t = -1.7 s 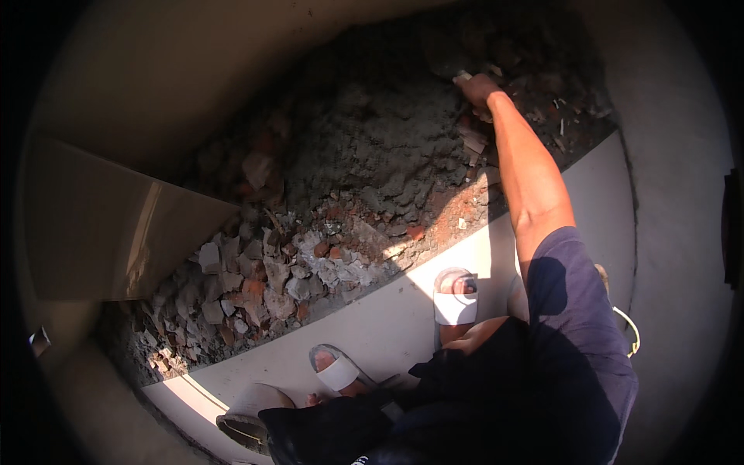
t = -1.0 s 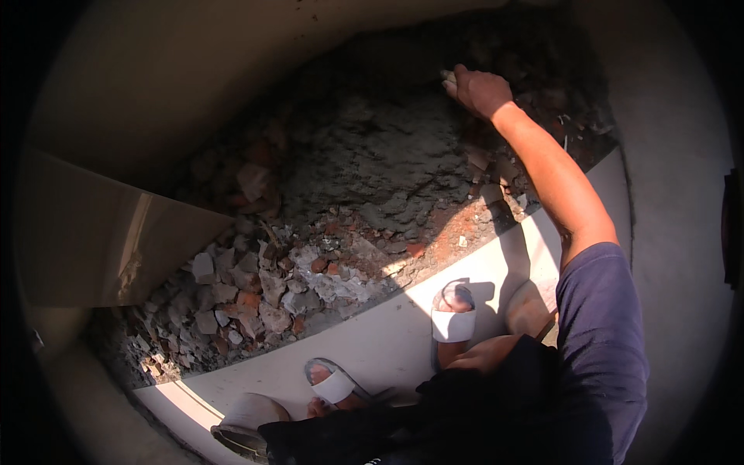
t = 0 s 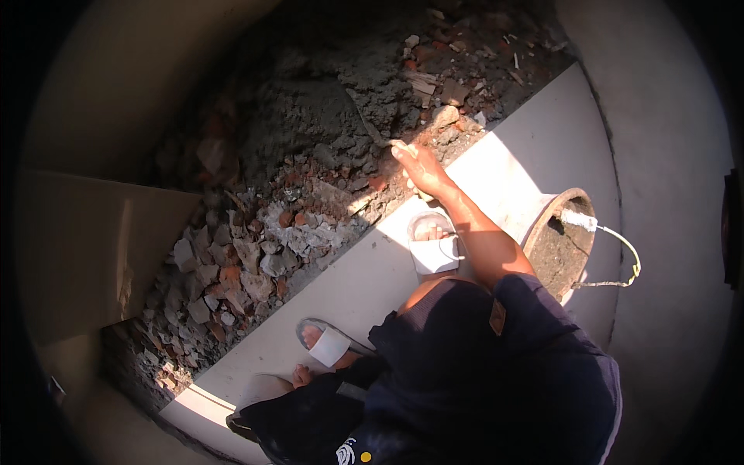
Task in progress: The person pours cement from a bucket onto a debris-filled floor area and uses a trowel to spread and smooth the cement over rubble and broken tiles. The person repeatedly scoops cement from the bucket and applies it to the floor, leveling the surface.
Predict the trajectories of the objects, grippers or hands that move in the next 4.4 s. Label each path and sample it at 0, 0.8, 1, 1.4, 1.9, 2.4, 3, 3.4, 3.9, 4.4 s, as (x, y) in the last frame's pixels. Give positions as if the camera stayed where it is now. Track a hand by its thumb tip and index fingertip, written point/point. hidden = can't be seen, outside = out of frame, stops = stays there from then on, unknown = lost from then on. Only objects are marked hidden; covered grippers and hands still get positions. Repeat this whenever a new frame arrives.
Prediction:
metal trowel with pale handle: (374, 130) (433, 113) (265, 116) (382, 74) (386, 79) (410, 46) (298, 52) (271, 101) (321, 72) (354, 183)
left hand: (296, 363)/(304, 364) (303, 354)/(310, 354) (303, 359)/(310, 359) (295, 350)/(301, 351) (294, 346)/(299, 347) (309, 354)/(313, 355) (294, 350)/(294, 348) (284, 343)/(286, 342) (292, 341)/(296, 340) (289, 335)/(295, 338)
right hand: (395, 151)/(400, 161) (438, 142)/(446, 144) (318, 139)/(331, 134) (395, 100)/(397, 112) (425, 106)/(422, 113) (415, 65)/(427, 78) (318, 63)/(334, 58) (297, 108)/(310, 101) (364, 97)/(369, 84) (406, 189)/(402, 174)

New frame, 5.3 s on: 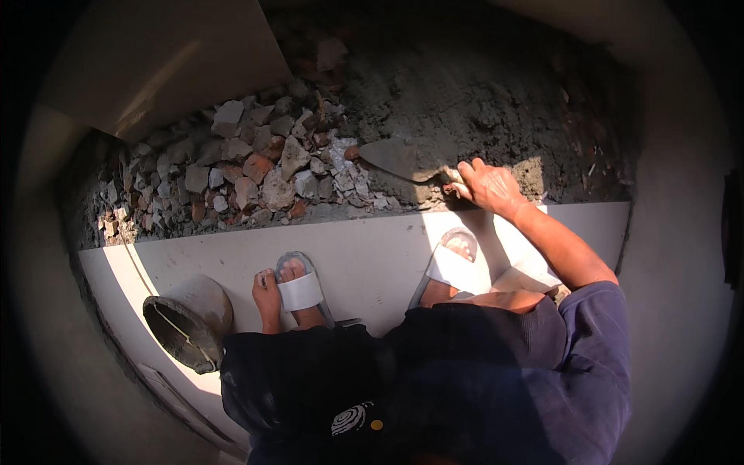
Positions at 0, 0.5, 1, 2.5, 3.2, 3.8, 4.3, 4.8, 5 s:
metal trowel with pale handle: (412, 164) (441, 44) (391, 48) (456, 132) (395, 65) (447, 36) (410, 27) (526, 61) (553, 70)
left hand: (268, 271)/(271, 274) (235, 274)/(235, 276) (321, 76)/(319, 74) (365, 35)/(352, 18) (332, 87)/(320, 66) (317, 136)/(305, 115) (310, 135)/(298, 118) (302, 137)/(290, 120) (300, 138)/(288, 118)
right hand: (460, 181)/(472, 168) (462, 65)/(473, 67) (404, 70)/(424, 76) (454, 163)/(457, 171) (402, 96)/(421, 101) (440, 52)/(453, 63) (446, 55)/(457, 55) (547, 82)/(557, 87) (554, 82)/(565, 89)

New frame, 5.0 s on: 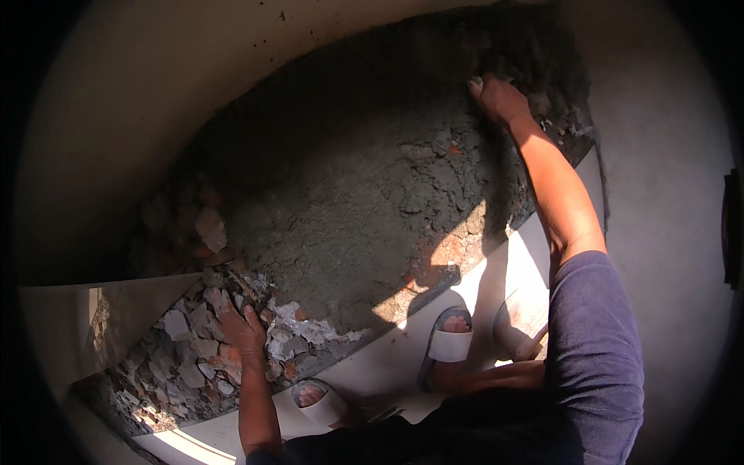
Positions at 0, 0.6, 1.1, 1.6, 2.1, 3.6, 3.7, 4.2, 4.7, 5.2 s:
metal trowel with pale handle: (463, 67) (476, 128) (494, 168) (461, 89) (448, 120) (257, 206) (273, 212) (322, 225) (260, 174) (256, 200)
flat pale rubble shard: (210, 228) (210, 228) (210, 228) (210, 228) (210, 228) (210, 228) (210, 228) (211, 224) (220, 228) (222, 347)
left hand: (247, 306)/(223, 292) (252, 300)/(230, 285) (253, 294)/(231, 280) (244, 309)/(222, 296) (241, 342)/(223, 333) (256, 337)/(234, 326) (254, 335)/(232, 323) (220, 224)/(201, 219) (234, 231)/(216, 228) (234, 347)/(226, 334)
right hand: (472, 85)/(486, 83) (481, 142)/(497, 158) (502, 201)/(512, 208) (439, 131)/(467, 127) (434, 188)/(441, 183) (270, 214)/(304, 214) (288, 223)/(320, 223) (350, 260)/(369, 256) (270, 243)/(283, 212) (281, 243)/(292, 213)

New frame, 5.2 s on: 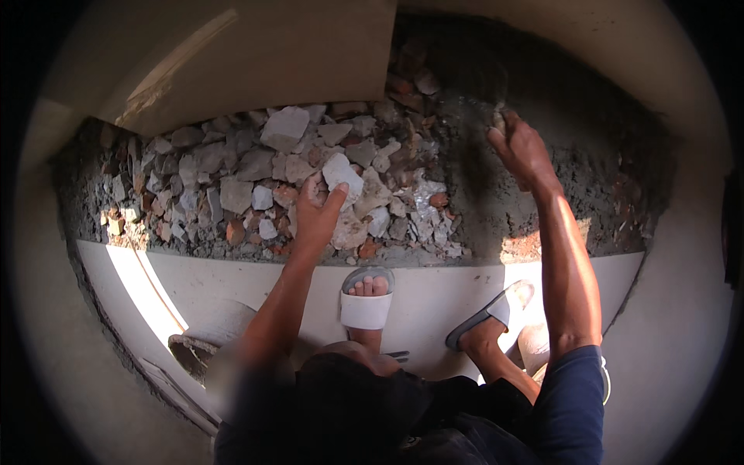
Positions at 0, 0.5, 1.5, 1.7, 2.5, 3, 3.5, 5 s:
metal trowel with pale handle: (494, 91) (482, 156) (542, 106) (531, 91) (582, 171) (583, 170) (580, 165) (580, 180)
flat pale rubble shard: (342, 174) (258, 213) (246, 139) stops
red brick chunk with mortar: hidden hidden hidden hidden hidden hidden (437, 56) (402, 205)
left hand: (350, 185)/(341, 170) (264, 225)/(253, 217) (260, 140)/(238, 131) (342, 157)/(330, 136) (441, 59)/(426, 39) (449, 72)/(425, 31) (457, 77)/(427, 46) (399, 220)/(385, 192)
right hand: (492, 131)/(504, 121) (515, 179)/(520, 174) (511, 160)/(523, 151) (493, 135)/(505, 130) (536, 229)/(541, 229) (535, 228)/(537, 227) (538, 226)/(542, 219) (527, 233)/(527, 232)

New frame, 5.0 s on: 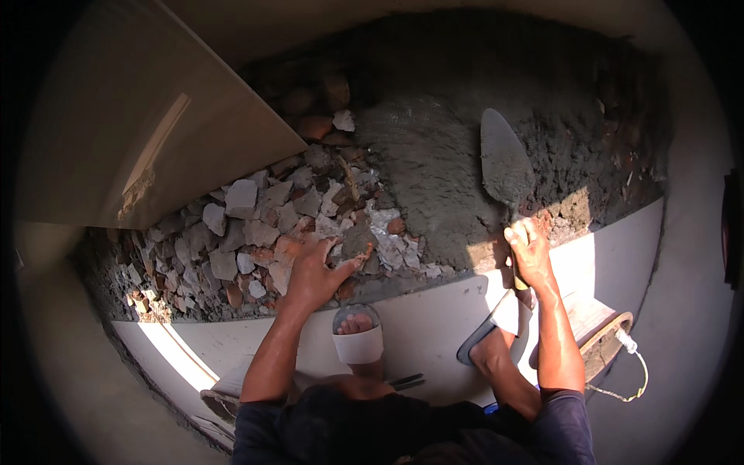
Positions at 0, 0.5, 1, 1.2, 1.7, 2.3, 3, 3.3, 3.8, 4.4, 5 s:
metal trowel with pale handle: (508, 171) hidden hidden hidden (494, 202) (498, 202) (492, 180) (487, 178) (485, 183) (530, 161) (504, 250)
red brick chunk with mortar: (355, 244) (356, 255) (528, 275) hidden hidden hidden hidden hidden hidden hidden hidden
small brown stone: (336, 91) (336, 91) (336, 91) (336, 91) (336, 91) (353, 90) (359, 95) (359, 95) (361, 82) hidden hidden
left hand: (354, 261)/(337, 235) (336, 252)/(339, 244) (389, 211)/(403, 148) (292, 191)/(309, 153) (362, 165)/(349, 153) (349, 99)/(329, 87) (351, 115)/(344, 104) (351, 110)/(340, 98) (355, 101)/(350, 96) (348, 90)/(342, 69) (348, 261)/(347, 243)
right hand: (506, 231)/(511, 228) (460, 251)/(480, 209) (553, 321)/(527, 188) unknown

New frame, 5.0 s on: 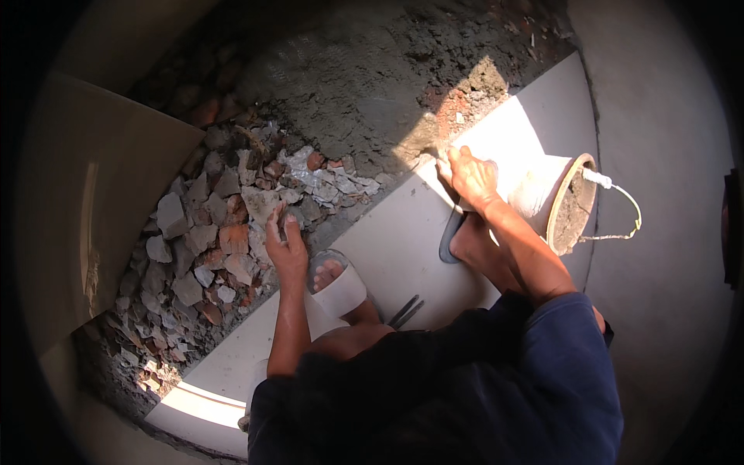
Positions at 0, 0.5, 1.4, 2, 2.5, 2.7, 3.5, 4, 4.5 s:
metal trowel with pale handle: (432, 142) (432, 73) (459, 38) (470, 83) (603, 123) (627, 184) (554, 218) (533, 222) (538, 244)
left hand: (287, 218)/(279, 203) (291, 220)/(289, 209) (292, 220)/(294, 213) (279, 225)/(280, 217) (258, 204)/(257, 192) (225, 207)/(225, 195) (544, 200)/(526, 184) (543, 210)/(534, 197) (541, 212)/(532, 199)
right hand: (440, 166)/(452, 160) (450, 118)/(462, 117) (487, 71)/(488, 68) (481, 114)/(491, 113) (613, 189)/(617, 186) (618, 235)/(617, 236) (572, 254)/(574, 249) (547, 240)/(549, 230) (567, 260)/(565, 258)

